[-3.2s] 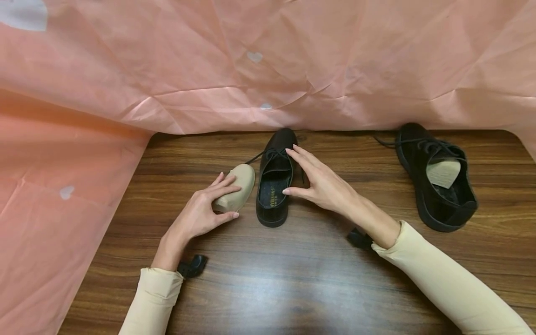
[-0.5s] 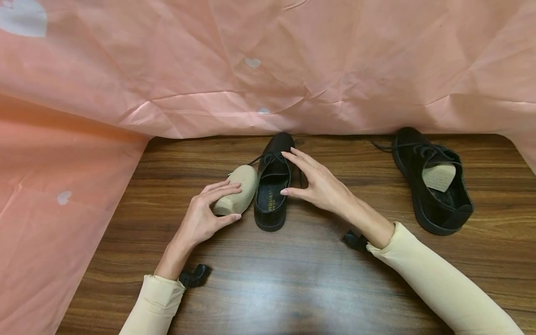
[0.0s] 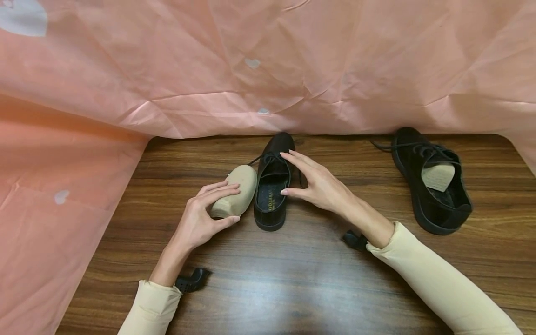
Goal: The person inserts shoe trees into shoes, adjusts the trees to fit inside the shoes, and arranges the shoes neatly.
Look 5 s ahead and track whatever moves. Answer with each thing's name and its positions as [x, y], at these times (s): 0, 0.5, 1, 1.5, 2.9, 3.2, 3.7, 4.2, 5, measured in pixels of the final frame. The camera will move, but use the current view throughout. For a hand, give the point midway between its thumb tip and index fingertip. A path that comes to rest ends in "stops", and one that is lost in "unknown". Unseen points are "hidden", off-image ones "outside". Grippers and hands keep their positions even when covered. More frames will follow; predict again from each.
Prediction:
beige shoe tree: [235, 192] [236, 191] [236, 190] [240, 197] [249, 206] [254, 208] [264, 208] [268, 205] [271, 200]
left hand: [244, 205] [243, 205] [242, 206] [246, 210] [257, 216] [262, 217] [269, 217] [271, 208] [274, 202]

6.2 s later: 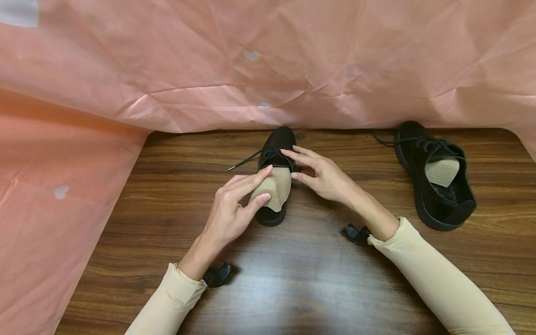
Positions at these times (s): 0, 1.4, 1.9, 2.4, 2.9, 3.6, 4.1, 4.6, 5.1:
beige shoe tree: [274, 188] [277, 182] [278, 181] [279, 180] [280, 179] [278, 178] [279, 176] [278, 174] [275, 173]
left hand: [275, 183] [278, 177] [281, 178] [281, 175] [281, 174] [278, 172] [280, 170] [279, 164] [275, 157]

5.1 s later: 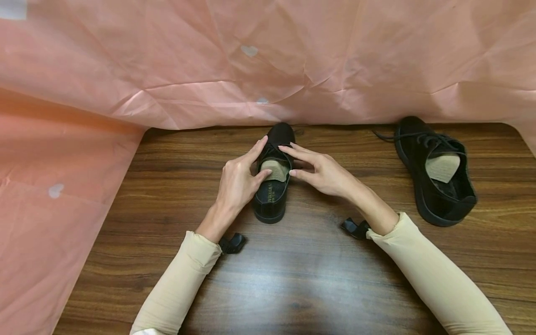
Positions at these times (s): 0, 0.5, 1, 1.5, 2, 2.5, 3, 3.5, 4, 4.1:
beige shoe tree: [275, 170] [275, 170] [274, 170] [273, 170] [273, 170] [273, 170] [273, 170] [283, 171] [291, 170] [294, 169]
black lace-up shoe: [274, 172] [274, 172] [274, 172] [274, 172] [274, 172] [272, 173] [273, 173] [283, 174] [293, 173] [295, 172]
left hand: [274, 154] [274, 153] [273, 154] [271, 159] [270, 165] [268, 168] [269, 170] [279, 173] [288, 174] [291, 174]

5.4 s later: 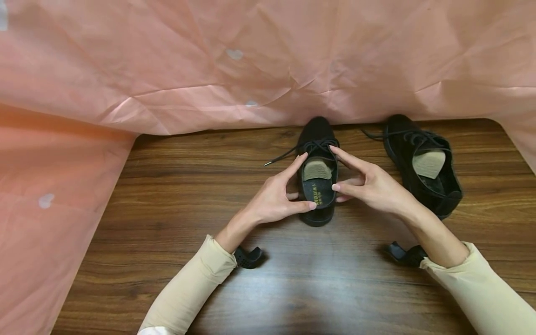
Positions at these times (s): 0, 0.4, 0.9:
beige shoe tree: [317, 170] [326, 171] [338, 172]
black lace-up shoe: [317, 172] [326, 173] [338, 174]
left hand: [317, 178] [327, 179] [341, 180]
right hand: [336, 167] [346, 171] [358, 174]

